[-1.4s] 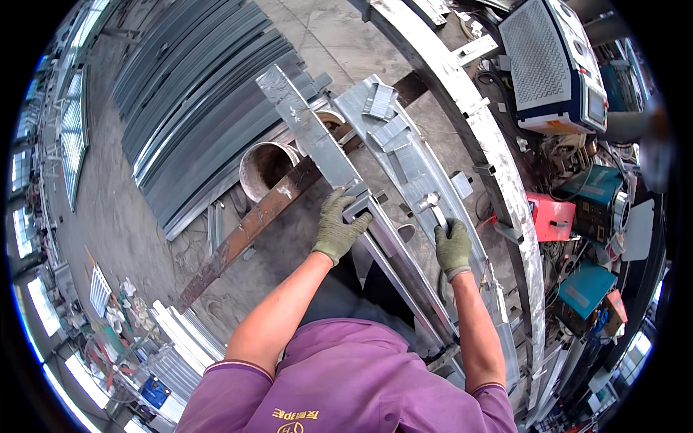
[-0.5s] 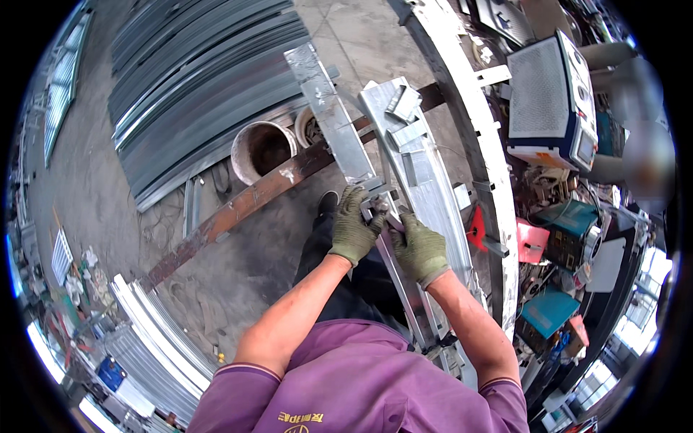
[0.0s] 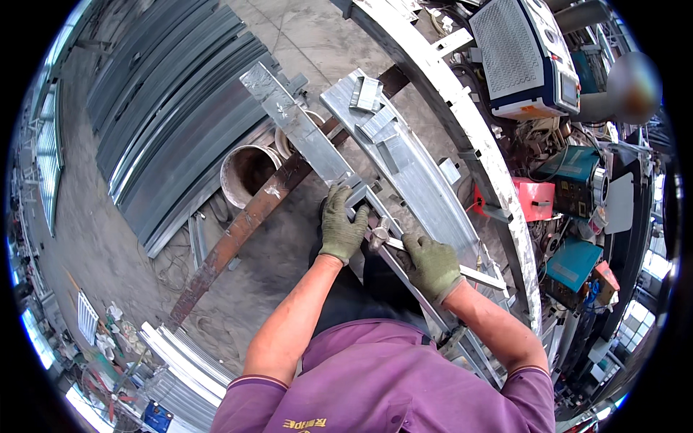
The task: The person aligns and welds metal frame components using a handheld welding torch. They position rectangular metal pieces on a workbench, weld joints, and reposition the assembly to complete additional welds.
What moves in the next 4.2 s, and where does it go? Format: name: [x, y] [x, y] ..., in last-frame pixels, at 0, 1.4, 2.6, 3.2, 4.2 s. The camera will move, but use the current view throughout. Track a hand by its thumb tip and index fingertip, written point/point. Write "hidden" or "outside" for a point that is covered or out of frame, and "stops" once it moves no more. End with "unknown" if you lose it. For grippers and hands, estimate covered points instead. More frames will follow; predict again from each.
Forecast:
metal-handled hammer: [409, 248] [405, 246] [422, 201] [440, 212] [440, 212]
handheld welding torch: [491, 284] [491, 284] [491, 284] [491, 284] [458, 296]
long narrow rectangular metal frame: [428, 292] [424, 289] [414, 274] [422, 284] [425, 282]
left hand: [362, 212]/[348, 190] [364, 208]/[357, 189] [352, 208]/[346, 188] [344, 207]/[338, 187] [361, 203]/[352, 183]
right hand: [401, 256]/[406, 240] [403, 253]/[410, 240] [421, 210]/[425, 201] [492, 309]/[501, 305] [439, 312]/[444, 303]

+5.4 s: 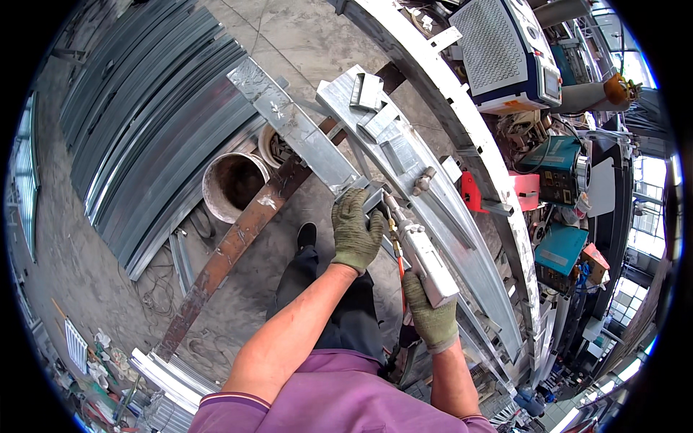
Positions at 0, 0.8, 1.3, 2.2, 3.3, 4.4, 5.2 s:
handheld welding torch: [426, 260] [425, 261] [423, 261] [421, 261] [420, 263] [417, 269] [447, 279]
left hand: [378, 214]/[365, 191] [377, 213]/[367, 191] [379, 216]/[365, 191] [379, 215]/[366, 189] [378, 211]/[366, 192] [378, 211]/[365, 190] [369, 210]/[348, 183]
right hand: [404, 280]/[411, 268] [403, 280]/[409, 269] [400, 281]/[407, 271] [397, 281]/[404, 272] [397, 282]/[404, 270] [395, 290]/[401, 278] [429, 303]/[439, 280]

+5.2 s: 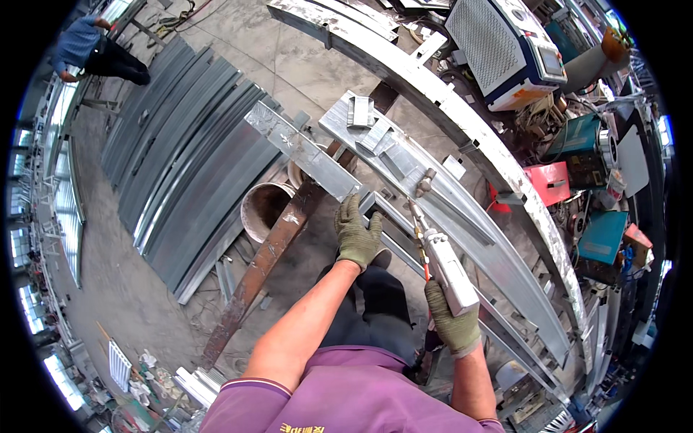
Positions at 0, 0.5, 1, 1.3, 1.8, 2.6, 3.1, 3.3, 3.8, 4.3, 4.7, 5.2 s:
handheld welding torch: [447, 268] [460, 293] [394, 291] [422, 280] [402, 280] [350, 278] [348, 277] [349, 277] [350, 276] [347, 276] [345, 277] [343, 280]
long narrow rectangular metal frame: [460, 287] [465, 293] [478, 302] stops
left hand: [379, 216]/[356, 194] [377, 228]/[354, 200] [364, 250]/[357, 213] [361, 258]/[360, 229] [289, 302]/[281, 312] [251, 307]/[246, 316] [249, 305]/[245, 313] [249, 305]/[245, 313] [250, 305]/[245, 313] [249, 305]/[245, 313] [248, 306]/[244, 315] [247, 311]/[243, 319]
right hand: [427, 292]/[438, 270] [434, 306]/[438, 301] [368, 299]/[376, 293] [390, 285]/[396, 281] [365, 273]/[371, 270] [314, 273]/[324, 270] [311, 271]/[322, 268] [311, 270]/[322, 268] [313, 274]/[323, 268] [313, 271]/[320, 267] [310, 273]/[318, 267] [304, 274]/[315, 270]

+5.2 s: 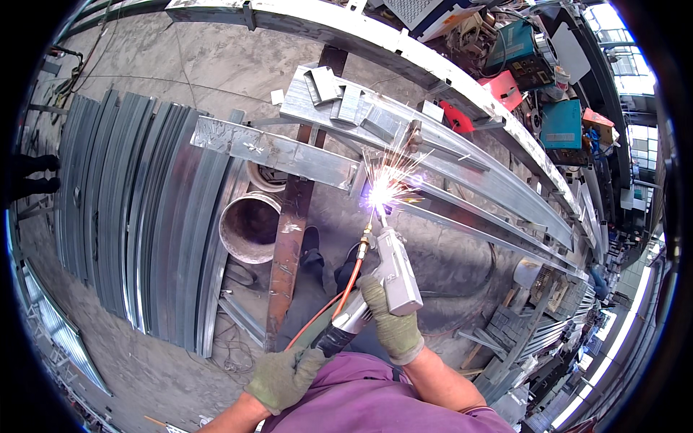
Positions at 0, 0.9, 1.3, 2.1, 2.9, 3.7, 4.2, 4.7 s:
handheld welding torch: [396, 272] [403, 275] [397, 244] [386, 173] [511, 210] [535, 205] [551, 200] [501, 205]
long narrow rectangular metal frame: [483, 223] [483, 223] [483, 223] [483, 223] [461, 243] [475, 241] [485, 240] [498, 264]
left hand: [319, 355]/[312, 361] [327, 359]/[318, 365] [345, 359]/[335, 345] [400, 272]/[398, 258] [486, 252]/[480, 243] [504, 253]/[496, 250] [518, 253]/[510, 249] [501, 270]/[489, 273]
right hand: [361, 288]/[364, 277] [366, 292]/[372, 280] [358, 286]/[367, 251] [490, 281]/[496, 275] [521, 266]/[519, 265] [534, 274]/[535, 270] [542, 273]/[542, 265] [544, 268]/[542, 264]

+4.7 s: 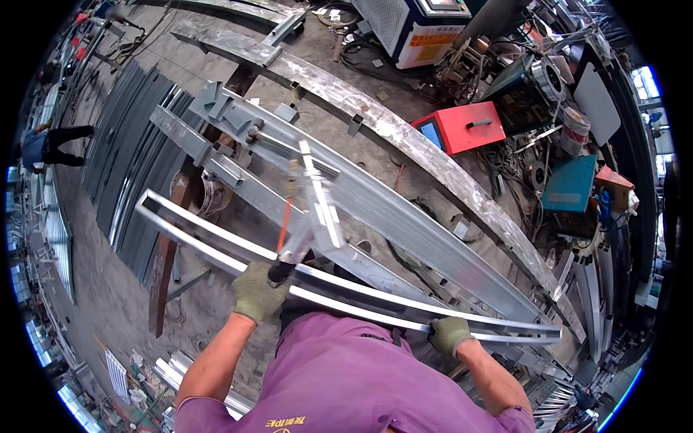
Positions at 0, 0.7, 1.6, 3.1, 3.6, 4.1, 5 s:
handheld welding torch: [323, 211] [270, 235] [276, 231] [289, 228] [255, 261] [212, 300] [213, 313]
long narrow rectangular metal frame: [349, 297] [369, 283] [357, 281] [344, 270] [337, 268] [337, 268] [322, 263]
left hand: [292, 281]/[278, 277] [288, 300]/[280, 301] [292, 294]/[283, 296] [310, 293]/[296, 287] [298, 319]/[294, 318] [209, 317]/[189, 328] [210, 301]/[194, 318]
right hand: [432, 335]/[436, 331] [437, 281]/[440, 277] [416, 270]/[410, 239] [429, 250]/[425, 246] [244, 283]/[250, 277] [223, 316]/[219, 310] [224, 331]/[222, 324]

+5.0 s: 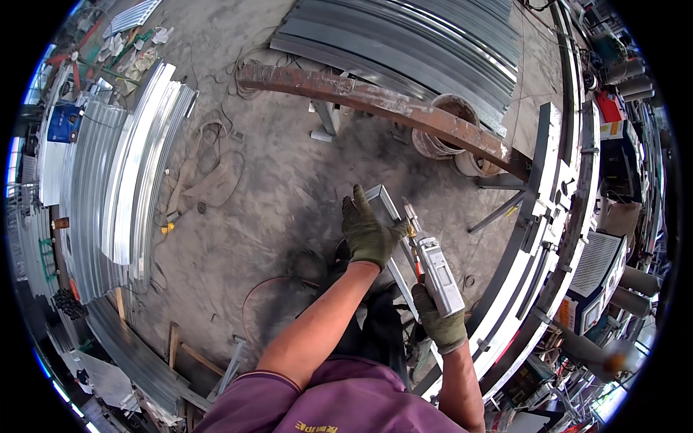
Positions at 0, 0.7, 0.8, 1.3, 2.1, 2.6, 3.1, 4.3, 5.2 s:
handheld welding torch: [437, 274] [433, 260] [433, 259] [441, 255] [431, 272] [440, 269] [436, 268] [418, 267] [416, 266]
left hand: [399, 221]/[356, 187] [399, 219]/[367, 190] [401, 219]/[371, 191] [403, 220]/[364, 190] [390, 231]/[353, 197] [385, 227]/[356, 193] [391, 230]/[358, 197] [388, 226]/[364, 196] [386, 220]/[370, 193]
right hand: [414, 293]/[420, 284] [414, 283]/[417, 272] [415, 280]/[418, 267] [421, 278]/[424, 269] [414, 297]/[417, 281] [421, 291]/[425, 280] [416, 292]/[419, 280] [397, 294]/[402, 279] [397, 293]/[401, 277]

